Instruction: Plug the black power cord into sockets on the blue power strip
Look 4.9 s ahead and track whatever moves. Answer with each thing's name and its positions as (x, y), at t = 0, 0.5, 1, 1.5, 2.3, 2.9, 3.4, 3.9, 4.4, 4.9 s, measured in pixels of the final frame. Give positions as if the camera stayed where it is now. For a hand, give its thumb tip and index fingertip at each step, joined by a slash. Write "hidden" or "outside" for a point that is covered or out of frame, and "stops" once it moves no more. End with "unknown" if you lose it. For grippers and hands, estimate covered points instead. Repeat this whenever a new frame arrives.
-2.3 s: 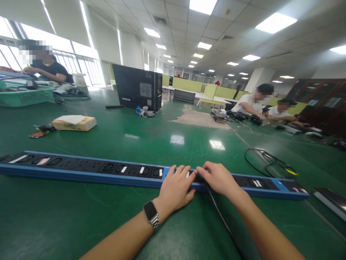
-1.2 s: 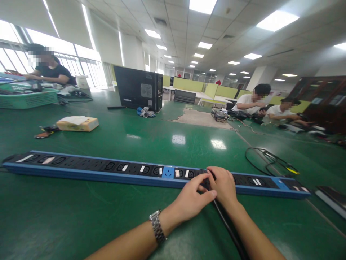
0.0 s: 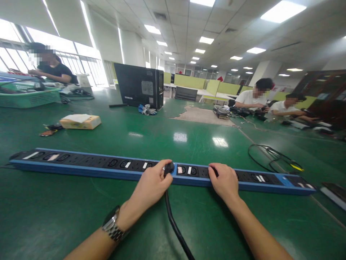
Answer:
black power cord with plug: (169, 211) (175, 209) (137, 195) (115, 212) (123, 213) (121, 210) (126, 211) (170, 207) (175, 208) (173, 208)
left hand: (169, 174)/(173, 164) (176, 175)/(177, 164) (122, 143)/(114, 128) (131, 166)/(136, 157) (132, 170)/(136, 157) (135, 162)/(136, 158) (143, 161)/(146, 157) (171, 167)/(169, 162) (177, 169)/(174, 165) (167, 169)/(168, 164)

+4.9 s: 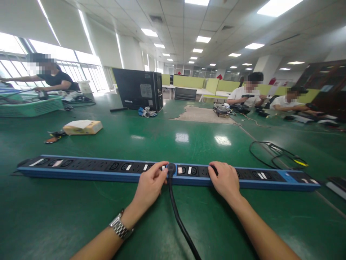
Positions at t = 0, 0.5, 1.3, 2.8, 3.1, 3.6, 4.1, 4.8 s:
black power cord with plug: (175, 208) (174, 208) (196, 214) (226, 202) (229, 202) (221, 207) (221, 203) (285, 203)
left hand: (167, 170)/(169, 165) (168, 174)/(171, 166) (194, 186)/(195, 174) (201, 182)/(199, 169) stops
right hand: (210, 167)/(209, 167) (210, 167)/(209, 167) (215, 162)/(212, 164) (205, 163)/(204, 167) (206, 163)/(204, 168) (203, 165)/(202, 168) (203, 166)/(202, 169) (249, 164)/(249, 168)

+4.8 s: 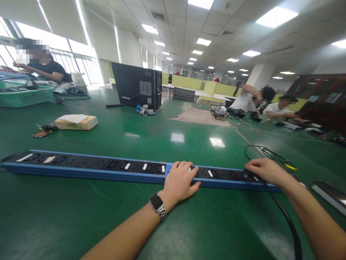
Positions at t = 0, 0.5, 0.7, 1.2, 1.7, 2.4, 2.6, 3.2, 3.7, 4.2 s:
black power cord with plug: (279, 204) (278, 206) (275, 209) (284, 198) (292, 207) (315, 212) (316, 215) (315, 213) (313, 213) (327, 214)
right hand: (246, 167)/(245, 170) (242, 170)/(241, 174) (242, 171)/(241, 174) (247, 152)/(244, 153) (258, 165)/(257, 167) (273, 172)/(270, 172) (270, 172)/(267, 172) (272, 173)/(269, 174) (278, 168)/(274, 169) (282, 172)/(278, 174)

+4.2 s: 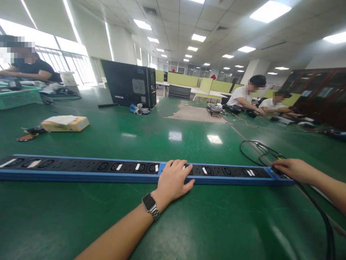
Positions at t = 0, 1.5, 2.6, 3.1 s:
black power cord with plug: (316, 204) (312, 206) (308, 211) (285, 208)
right hand: (275, 166)/(270, 168) (268, 165)/(272, 171) (268, 162)/(270, 166) (240, 163)/(243, 168)

